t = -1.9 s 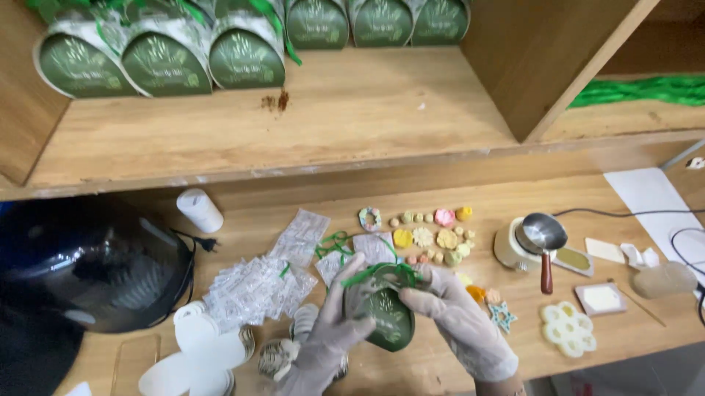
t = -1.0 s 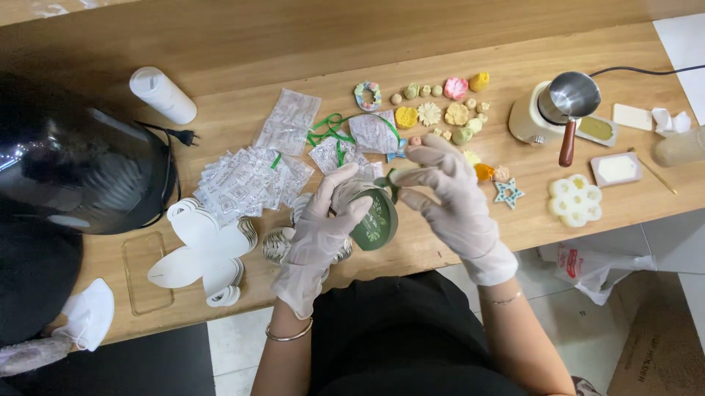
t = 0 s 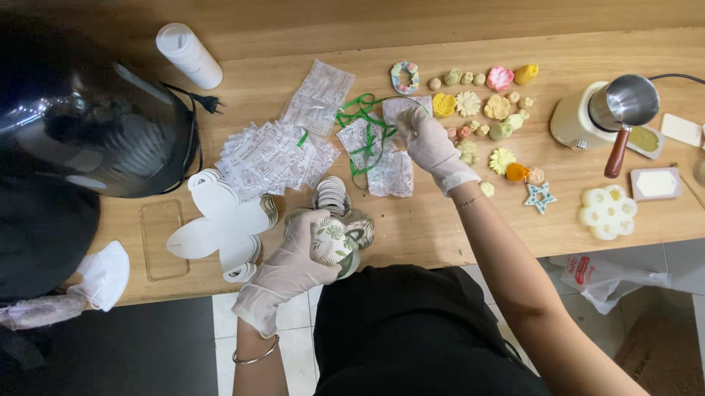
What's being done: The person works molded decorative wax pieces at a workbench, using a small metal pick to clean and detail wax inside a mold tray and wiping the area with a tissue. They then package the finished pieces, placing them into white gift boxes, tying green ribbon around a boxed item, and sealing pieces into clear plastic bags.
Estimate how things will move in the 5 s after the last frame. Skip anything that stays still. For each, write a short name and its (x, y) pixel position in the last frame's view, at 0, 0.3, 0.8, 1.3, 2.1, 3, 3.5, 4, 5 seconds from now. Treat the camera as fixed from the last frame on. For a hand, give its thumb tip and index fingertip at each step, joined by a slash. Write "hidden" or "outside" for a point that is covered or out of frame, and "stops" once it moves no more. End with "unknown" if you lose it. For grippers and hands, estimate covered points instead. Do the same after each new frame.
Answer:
green leaf-print gift box: (335, 244) (336, 197) (374, 186) (404, 183) (393, 184) (383, 184) (422, 212) (430, 198) (423, 198)
green ribbon: (380, 116) (402, 108) (402, 108) (402, 108) hidden hidden hidden hidden hidden
teal wax flower: hidden hidden hidden hidden hidden (381, 184) (484, 199) (465, 226) (409, 210)
clear printed plastic bag: hidden hidden hidden hidden hidden (381, 185) (492, 195) (465, 227) (421, 213)
left hand: (340, 270)/(324, 209) (363, 230)/(323, 173) (367, 193)/(334, 153) (397, 217)/(349, 153) (371, 198)/(375, 184) (360, 196)/(364, 178) (395, 219)/(387, 207) (448, 237)/(434, 183) (404, 211)/(399, 192)
right hand: (401, 125)/(409, 117) (387, 175)/(372, 167) (397, 184)/(384, 179) (398, 210)/(389, 177) (421, 186)/(427, 159) (439, 177)/(445, 157) (480, 197)/(495, 192) (455, 223)/(453, 203) (436, 213)/(434, 197)

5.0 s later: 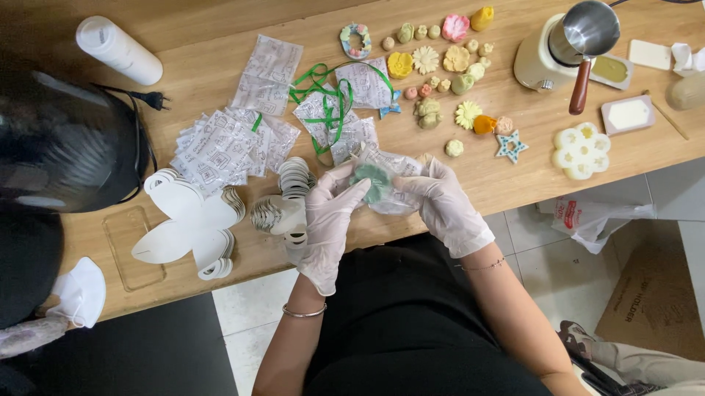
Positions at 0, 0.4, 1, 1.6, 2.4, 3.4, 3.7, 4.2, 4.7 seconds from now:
green leaf-print gift box: (366, 168) (362, 168) (362, 168) (362, 168) (387, 163) (214, 258) (211, 242) (233, 248) hidden
teal wax flower: (370, 181) (342, 173) (376, 197) (405, 162) (416, 171) stops
clear printed plastic bag: (386, 183) (368, 172) (386, 192) (317, 203) (216, 199) (215, 172) stops
left hand: (367, 184)/(360, 164) (343, 178)/(330, 160) (364, 190)/(357, 178) (301, 218)/(293, 197) (245, 212)/(179, 208) (267, 227)/(260, 214) (269, 231)/(262, 201) (278, 247)/(274, 216) outside
right hand: (399, 181)/(394, 165) (410, 187)/(412, 185) (394, 193)/(386, 198) (415, 156)/(412, 161) (371, 185)/(377, 139) (293, 207)/(277, 195) (298, 176)/(303, 165) (303, 221)/(274, 177) unknown

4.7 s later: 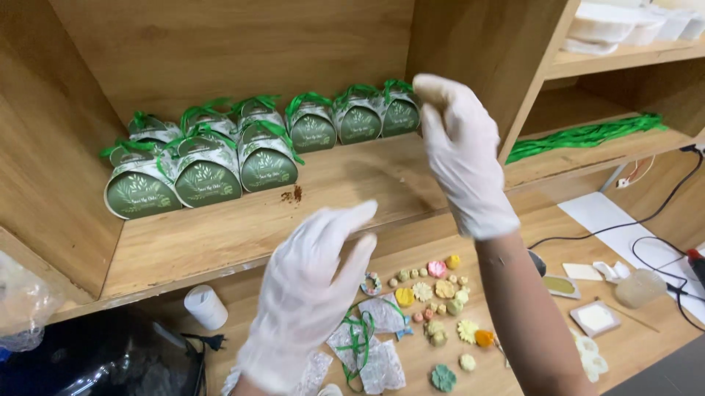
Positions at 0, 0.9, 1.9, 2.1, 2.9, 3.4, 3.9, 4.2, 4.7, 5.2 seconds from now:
green leaf-print gift box: (400, 112) (425, 255) (339, 387) (323, 393) (317, 394) outside outside outside outside (312, 388)
green ribbon: (398, 87) (473, 216) (366, 370) (359, 359) (340, 365) (338, 367) (335, 370) (341, 374) (349, 312) (323, 322)
left hand: (369, 251)/(364, 211) (455, 326)/(337, 212) outside/(318, 360) outside/(305, 358) outside/(297, 363) outside/(316, 371) outside/(307, 378) outside/(304, 372) outside/(264, 389) outside/(271, 366)
right hand: (425, 109)/(422, 87) (449, 209)/(451, 191) (374, 356)/(372, 351) (367, 367)/(362, 349) (402, 343)/(397, 327) (358, 388)/(354, 379) outside/(350, 382) (348, 391)/(349, 376) (374, 289)/(374, 289) (343, 350)/(332, 345)

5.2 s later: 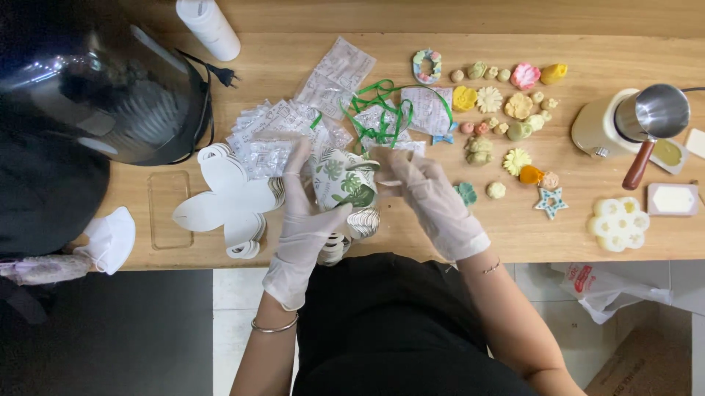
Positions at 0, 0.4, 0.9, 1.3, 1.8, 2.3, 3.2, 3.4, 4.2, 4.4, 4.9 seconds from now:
green leaf-print gift box: (344, 181) (361, 192) (372, 207) (382, 219) (364, 218) (371, 216) (346, 228) (307, 192) stops
blue wax flower: hidden hidden hidden hidden (370, 220) (373, 216) (435, 235) (448, 238) (517, 214) (513, 192) (503, 161)
clear printed plastic bag: hidden hidden hidden hidden (380, 222) (379, 216) (445, 234) (469, 238) (564, 200) (570, 181) (569, 154)
left hand: (349, 207)/(305, 142) (359, 195)/(342, 160) (371, 209)/(363, 176) (395, 249)/(374, 181) (363, 219)/(373, 203) (345, 216)/(360, 218) (330, 242)/(295, 183) (334, 233)/(311, 164) (532, 214)/(523, 194) (535, 194)/(524, 176) (535, 159)/(528, 142)
right hand: (390, 159)/(378, 150) (393, 189)/(386, 180) (400, 211)/(392, 205) (377, 236)/(391, 204) (410, 229)/(414, 206) (437, 238)/(448, 224) (428, 243)/(451, 210) (446, 247)/(467, 220) (581, 209)/(553, 179) (583, 184)/(572, 170) (599, 185)/(594, 186)

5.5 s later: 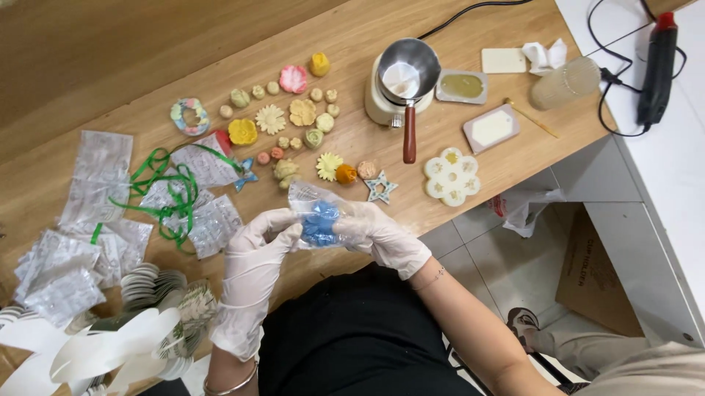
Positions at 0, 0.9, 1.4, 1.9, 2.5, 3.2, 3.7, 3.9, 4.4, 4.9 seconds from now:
green leaf-print gift box: hidden hidden hidden hidden hidden outside outside (200, 327) (221, 299) (254, 291)
green ribbon: hidden hidden hidden hidden hidden hidden outside (184, 300) (234, 268) (268, 265)
blue wax flower: (321, 222) (383, 95) stops
clear printed plastic bag: (321, 215) (312, 207) (313, 212) (169, 308) (53, 290) stops
left hand: (299, 228)/(298, 215) (295, 244)/(284, 197) (298, 247)/(271, 200) (151, 299)/(136, 288) (28, 312)/outside outside outside (217, 342)/(180, 264) (235, 319)/(199, 259) (268, 313)/(233, 245)
right hand: (334, 219)/(321, 204) (356, 180)/(356, 140) (338, 192)/(336, 186) (216, 273)/(216, 263) (198, 220)/(200, 212) unknown

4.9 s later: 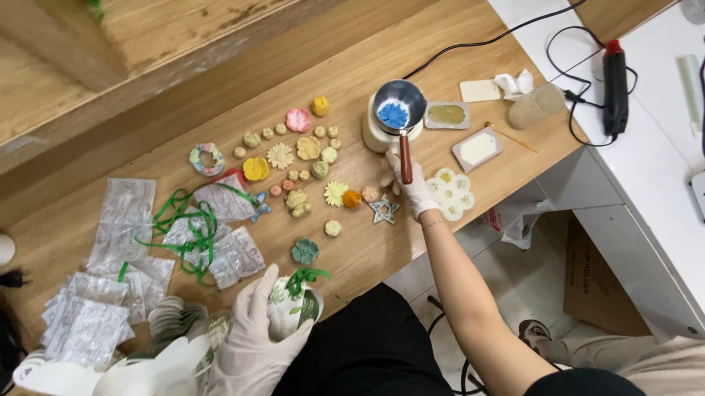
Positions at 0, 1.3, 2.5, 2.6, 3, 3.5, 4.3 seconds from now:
green leaf-print gift box: (293, 307) (294, 313) (274, 298) (281, 318) (232, 320) (208, 275) (236, 275)
green ribbon: (303, 279) (287, 297) (266, 255) (260, 244) (142, 229) stops
left hand: (308, 328)/(268, 262) (303, 337)/(276, 273) (291, 314)/(248, 269) (287, 341)/(254, 288) (258, 337)/(203, 312) (243, 304)/(193, 277) (262, 297)/(174, 258)
right hand: (389, 158)/(384, 168) (305, 279)/(292, 259) (309, 195)/(307, 199) (304, 172)/(300, 182) (190, 187)/(189, 180) (242, 262)/(240, 263) (249, 278)/(241, 239)

